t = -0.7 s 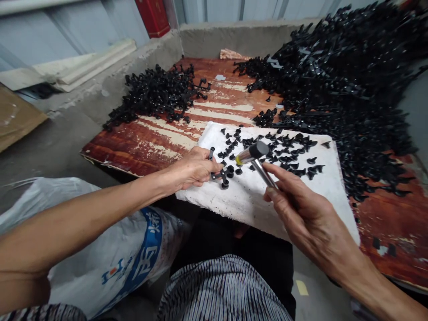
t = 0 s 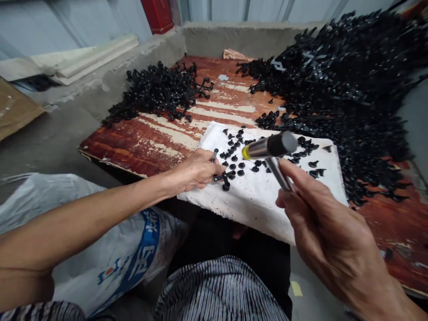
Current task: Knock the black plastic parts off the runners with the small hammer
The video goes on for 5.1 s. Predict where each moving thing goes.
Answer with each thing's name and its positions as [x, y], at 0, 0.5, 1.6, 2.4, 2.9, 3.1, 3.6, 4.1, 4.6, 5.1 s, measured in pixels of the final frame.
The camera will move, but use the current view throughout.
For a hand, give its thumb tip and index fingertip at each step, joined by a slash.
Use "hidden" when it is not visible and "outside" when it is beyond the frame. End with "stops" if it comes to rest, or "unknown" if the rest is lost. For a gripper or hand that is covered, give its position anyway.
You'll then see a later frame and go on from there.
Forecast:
small hammer with yellow tip: [286, 185] [279, 187] [281, 190] [279, 191] [272, 187] [268, 173] [241, 161] [254, 172] [271, 186] [282, 194]
black plastic runner: [220, 174] [219, 177] [216, 179] [214, 178] [218, 181] [219, 181] [219, 181] [218, 181] [231, 197] [223, 187]
left hand: [225, 169]/[219, 168] [227, 166]/[220, 170] [222, 166]/[215, 177] [220, 168]/[210, 173] [222, 169]/[214, 178] [223, 168]/[215, 177] [223, 169]/[214, 177] [222, 169]/[213, 177] [238, 182]/[226, 187] [230, 170]/[227, 182]
right hand: [278, 198]/[265, 163] [277, 196]/[263, 167] [280, 195]/[271, 174] [279, 197]/[268, 176] [275, 195]/[262, 170] [270, 184]/[255, 157] [259, 178]/[242, 151] unknown

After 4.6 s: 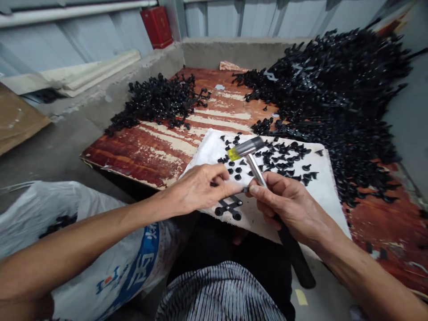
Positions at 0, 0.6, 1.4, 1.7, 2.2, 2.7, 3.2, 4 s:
small hammer with yellow tip: [265, 189] [277, 197] [285, 199] stops
black plastic runner: [228, 201] [221, 191] [226, 181] stops
left hand: [235, 186]/[223, 192] [227, 175]/[225, 186] [227, 168]/[219, 178] [227, 170]/[222, 178] stops
right hand: [246, 185]/[255, 193] [259, 191]/[264, 204] [268, 188]/[272, 203] stops

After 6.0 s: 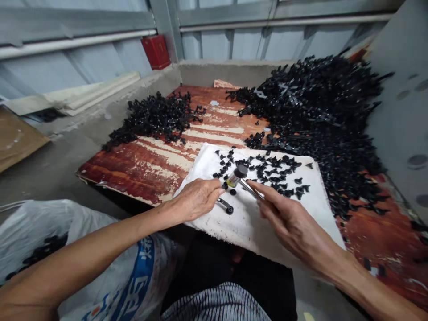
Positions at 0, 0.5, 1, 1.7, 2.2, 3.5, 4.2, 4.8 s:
small hammer with yellow tip: [257, 194] [344, 220] [347, 214] [356, 225] [357, 224] [357, 239] [341, 238] [332, 234]
black plastic runner: [221, 202] [200, 103] hidden hidden hidden hidden hidden hidden
black plastic runner: hidden hidden hidden [286, 116] [277, 134] [307, 212] [299, 208] [220, 203]
left hand: [221, 191]/[212, 199] [202, 92]/[198, 84] [262, 135]/[262, 127] [288, 113]/[290, 103] [280, 123]/[277, 115] [321, 200]/[286, 203] [314, 186]/[302, 200] [227, 186]/[223, 198]
right hand: [260, 202]/[246, 184] [337, 207]/[321, 209] [349, 209]/[326, 207] [361, 211]/[337, 208] [360, 212]/[341, 209] [346, 216]/[340, 216] [320, 226]/[316, 224] [316, 220]/[313, 221]

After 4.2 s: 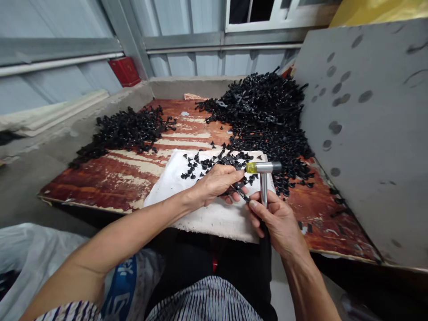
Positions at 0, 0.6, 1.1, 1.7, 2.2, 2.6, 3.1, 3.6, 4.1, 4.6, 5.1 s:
small hammer with yellow tip: [264, 205] [259, 204] [260, 204] [259, 204] [259, 204] [233, 196] [209, 188] [208, 187] [219, 193] [219, 189] [236, 196]
black plastic runner: [239, 190] [183, 199] [187, 200] [186, 201] [186, 201] [186, 203] [184, 202] [184, 203] [191, 210] [188, 195] [184, 183]
left hand: [248, 172]/[242, 184] [189, 184]/[184, 193] [193, 187]/[187, 195] [197, 187]/[188, 198] [197, 187]/[189, 198] [194, 189]/[188, 200] [192, 190]/[187, 197] [192, 191]/[186, 201] [202, 205]/[189, 213] [196, 189]/[191, 189] [189, 182]/[184, 183]

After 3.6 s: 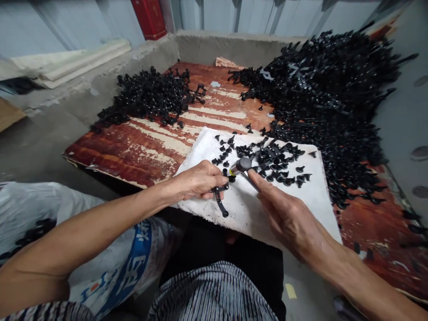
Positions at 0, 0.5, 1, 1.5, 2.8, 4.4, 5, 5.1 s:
small hammer with yellow tip: [255, 183] [271, 195] [279, 191] [294, 203] [294, 204] hidden [293, 205] [293, 205]
black plastic runner: [217, 193] [231, 206] [231, 189] [220, 171] [219, 169] [221, 169] [222, 183] [222, 182]
left hand: [227, 181]/[221, 193] [245, 204]/[230, 210] [245, 185]/[230, 180] [224, 169]/[221, 170] [224, 168]/[220, 169] [230, 168]/[222, 169] [225, 170]/[217, 173] [225, 169]/[221, 175]
right hand: [267, 201]/[252, 173] [248, 189]/[256, 192] [252, 178]/[265, 184] [276, 189]/[279, 200] [276, 188]/[275, 201] unknown

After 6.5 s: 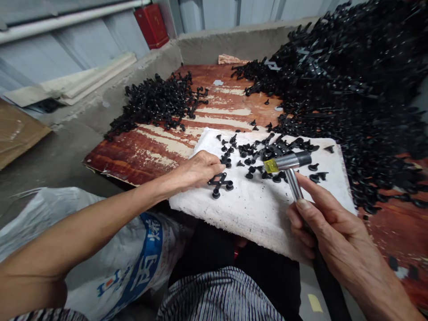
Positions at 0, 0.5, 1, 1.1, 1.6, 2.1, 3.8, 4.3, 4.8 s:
small hammer with yellow tip: [302, 208] [302, 208] [302, 207] [302, 207] [303, 206] [304, 207] [271, 158] [266, 167] [246, 167]
black plastic runner: [218, 179] [218, 178] [219, 179] [219, 179] [219, 180] [219, 180] [217, 180] [218, 178] [206, 175]
left hand: [223, 167]/[216, 178] [223, 166]/[216, 176] [223, 166]/[217, 177] [223, 166]/[217, 177] [224, 167]/[218, 178] [224, 168]/[217, 179] [224, 168]/[214, 177] [223, 165]/[214, 176] [214, 168]/[207, 172]
right hand: [297, 197]/[290, 174] [296, 197]/[290, 174] [296, 198]/[292, 172] [298, 199]/[293, 173] [298, 199]/[293, 174] [298, 200]/[294, 173] [264, 170]/[253, 137] [268, 178]/[256, 149] [251, 178]/[237, 158]

